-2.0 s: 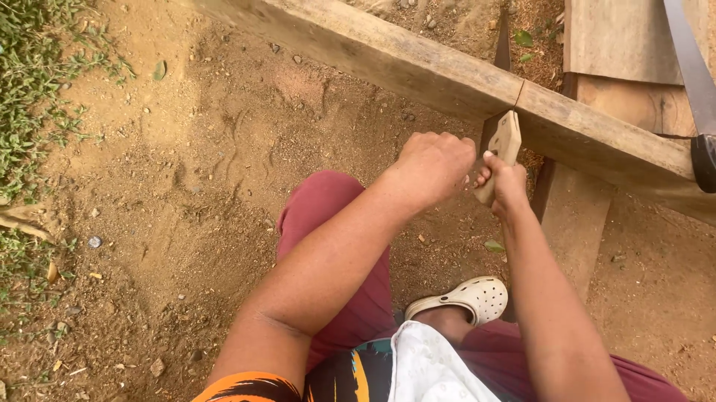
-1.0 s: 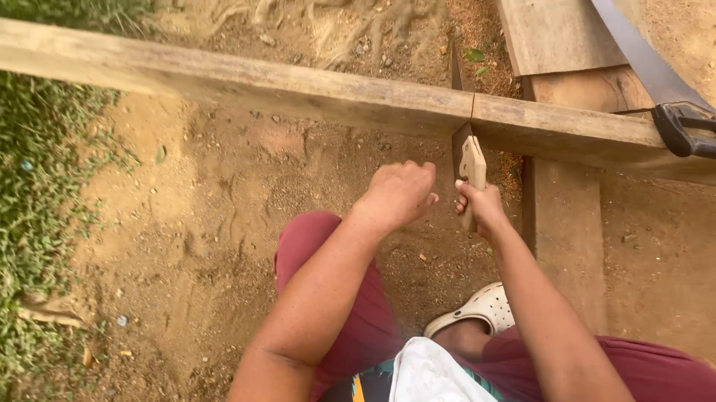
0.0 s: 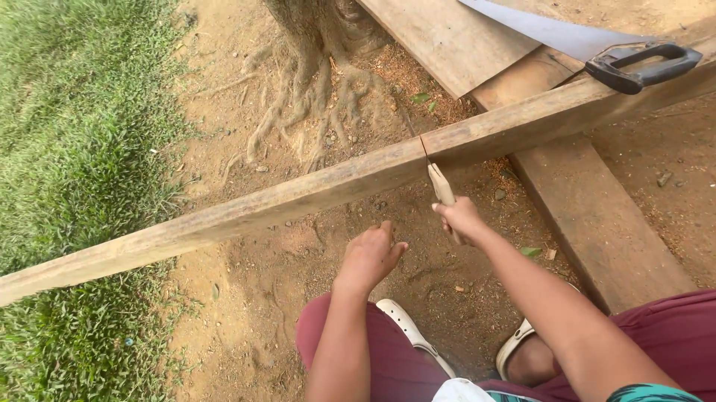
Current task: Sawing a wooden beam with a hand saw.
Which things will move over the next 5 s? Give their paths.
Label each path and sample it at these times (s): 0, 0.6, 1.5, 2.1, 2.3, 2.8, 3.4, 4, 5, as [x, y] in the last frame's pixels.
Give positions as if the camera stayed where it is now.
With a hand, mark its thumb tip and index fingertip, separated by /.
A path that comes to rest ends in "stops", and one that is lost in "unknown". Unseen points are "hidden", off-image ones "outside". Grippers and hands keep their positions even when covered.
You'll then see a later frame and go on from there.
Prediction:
hand saw with wooden handle: [433, 170] [483, 268] [405, 182] [376, 199] [411, 264] [418, 168] [420, 188] [423, 250] [408, 189]
left hand: [405, 244]/[388, 232] [405, 250]/[389, 229] [429, 217]/[423, 226] [400, 239]/[394, 241] [438, 313]/[430, 317] [435, 207]/[431, 211] [438, 235]/[435, 233] [441, 301]/[435, 303] [426, 231]/[422, 232]
right hand: [435, 209]/[437, 211] [497, 325]/[506, 332] [446, 239]/[438, 229] [523, 218]/[522, 213] [541, 211]/[537, 204] [559, 203]/[557, 197] [566, 203]/[561, 195] [558, 209]/[554, 201] [553, 207]/[548, 200]

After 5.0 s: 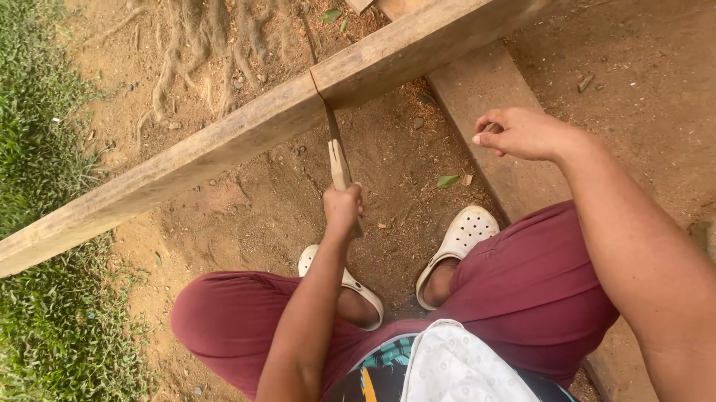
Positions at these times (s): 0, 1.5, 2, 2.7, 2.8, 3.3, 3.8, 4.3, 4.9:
hand saw with wooden handle: [335, 145] [333, 137] [347, 196] [329, 146] [342, 182] [337, 131] [334, 125] [354, 187] [352, 197]
left hand: [360, 186]/[359, 187] [360, 179]/[356, 180] [366, 241]/[362, 242] [367, 187]/[356, 196] [380, 230]/[368, 238] [368, 175]/[364, 177] [367, 167]/[365, 169] [380, 237]/[374, 241] [378, 247]/[372, 250]
right hand: [475, 141]/[479, 132] [492, 84]/[473, 93] [498, 81]/[479, 87] [509, 83]/[498, 81] [521, 76]/[509, 74] [514, 78]/[500, 81] [504, 88]/[489, 90] [504, 88]/[486, 89] [510, 91]/[491, 92]

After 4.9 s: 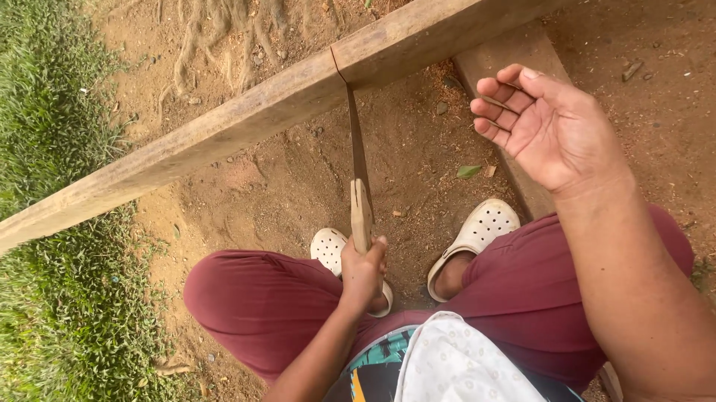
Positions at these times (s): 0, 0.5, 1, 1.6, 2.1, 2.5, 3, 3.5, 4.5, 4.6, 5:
hand saw with wooden handle: [358, 184] [345, 124] [349, 116] [342, 112] [358, 193] [348, 120] [350, 141] [357, 172] [362, 172] [351, 134] [363, 190]
left hand: [383, 236]/[377, 239] [376, 169]/[373, 170] [376, 159]/[374, 165] [370, 155]/[367, 157] [383, 250]/[376, 253] [374, 165]/[370, 166] [374, 188]/[371, 190] [386, 222]/[380, 224] [387, 226]/[384, 228] [376, 182]/[373, 183] [388, 242]/[382, 247]
right hand: [527, 75]/[506, 75] [524, 73]/[504, 74] [512, 74]/[492, 76] [515, 77]/[496, 77] [527, 76]/[505, 77] [532, 73]/[512, 74] [524, 78]/[504, 80] [526, 78]/[508, 79] [525, 79]/[504, 80] [526, 79]/[505, 81] [533, 78]/[512, 80]

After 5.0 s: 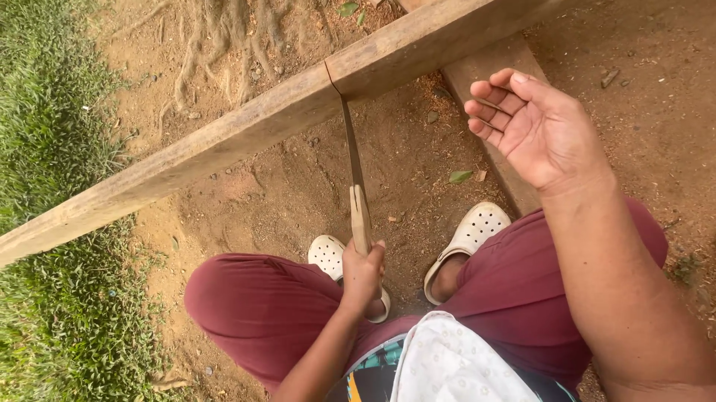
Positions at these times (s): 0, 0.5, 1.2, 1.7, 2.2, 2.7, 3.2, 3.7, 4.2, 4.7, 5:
hand saw with wooden handle: [357, 190] [345, 141] [362, 149] [383, 169] [350, 116] [375, 147] [406, 191] [367, 145] [356, 132] [404, 208] [362, 138]
left hand: [381, 240]/[376, 245] [376, 184]/[372, 185] [380, 194]/[388, 208] [258, 167]/[252, 154] [246, 171]/[233, 157] [231, 174]/[221, 159] [231, 172]/[221, 158] [246, 171]/[237, 161] [252, 172]/[242, 161] [249, 174]/[236, 162] [258, 172]/[246, 162]
right hand: [515, 78]/[497, 80] [507, 80]/[492, 82] [394, 193]/[384, 195] [396, 225]/[404, 221] [362, 158]/[373, 158] [391, 196]/[401, 195] [423, 250]/[434, 250] [380, 191]/[392, 193] [371, 174]/[381, 173] [422, 267]/[435, 273] [376, 185]/[387, 188]

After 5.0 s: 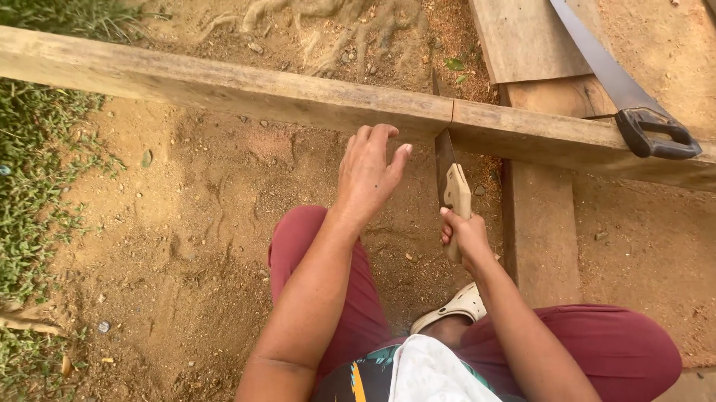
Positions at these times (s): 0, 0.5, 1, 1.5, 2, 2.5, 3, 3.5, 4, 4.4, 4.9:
hand saw with wooden handle: [452, 172] [470, 241] [473, 222] [470, 172] [470, 197] [480, 254] [473, 187] [466, 156] [473, 216] [463, 175] [458, 173]
left hand: [406, 150]/[391, 134] [411, 161]/[398, 145] [419, 150]/[407, 136] [386, 204]/[361, 218] [394, 205]/[365, 215] [391, 201]/[362, 213] [391, 202]/[362, 213] [389, 200]/[361, 211] [394, 199]/[368, 206] [391, 199]/[366, 214] [392, 198]/[370, 205]
right hand: [441, 212]/[445, 220] [463, 291]/[465, 298] [457, 274]/[462, 277] [452, 214]/[454, 212] [457, 242]/[456, 249] [475, 311]/[476, 321] [461, 233]/[462, 240] [456, 196]/[456, 197] [471, 263]/[473, 266] [451, 216]/[454, 221] [453, 210]/[453, 213]

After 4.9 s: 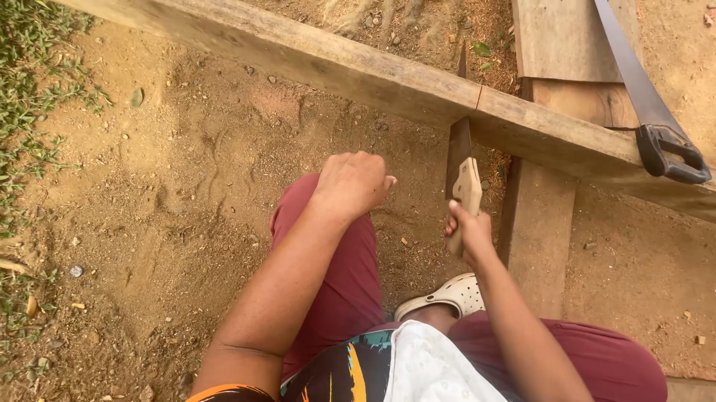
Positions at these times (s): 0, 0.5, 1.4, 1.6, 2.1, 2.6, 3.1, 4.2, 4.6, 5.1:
hand saw with wooden handle: [464, 168] [465, 223] [462, 211] [467, 173] [466, 218] [453, 230] [459, 198] [464, 176] [444, 155] [445, 162]
left hand: [395, 182]/[369, 186] [397, 178]/[370, 186] [399, 184]/[373, 188] [398, 183]/[368, 190] [402, 195]/[372, 194] [392, 202]/[367, 209] [386, 198]/[362, 205] [460, 220]/[440, 220] [442, 201]/[434, 200] [444, 205]/[432, 205]
right hand: [451, 205]/[450, 209] [455, 269]/[455, 272] [452, 256]/[452, 261] [453, 210]/[454, 215] [453, 262]/[450, 265] [433, 274]/[431, 275] [446, 236]/[445, 242] [440, 225]/[435, 222] [651, 136]/[643, 118] [678, 158]/[674, 142]

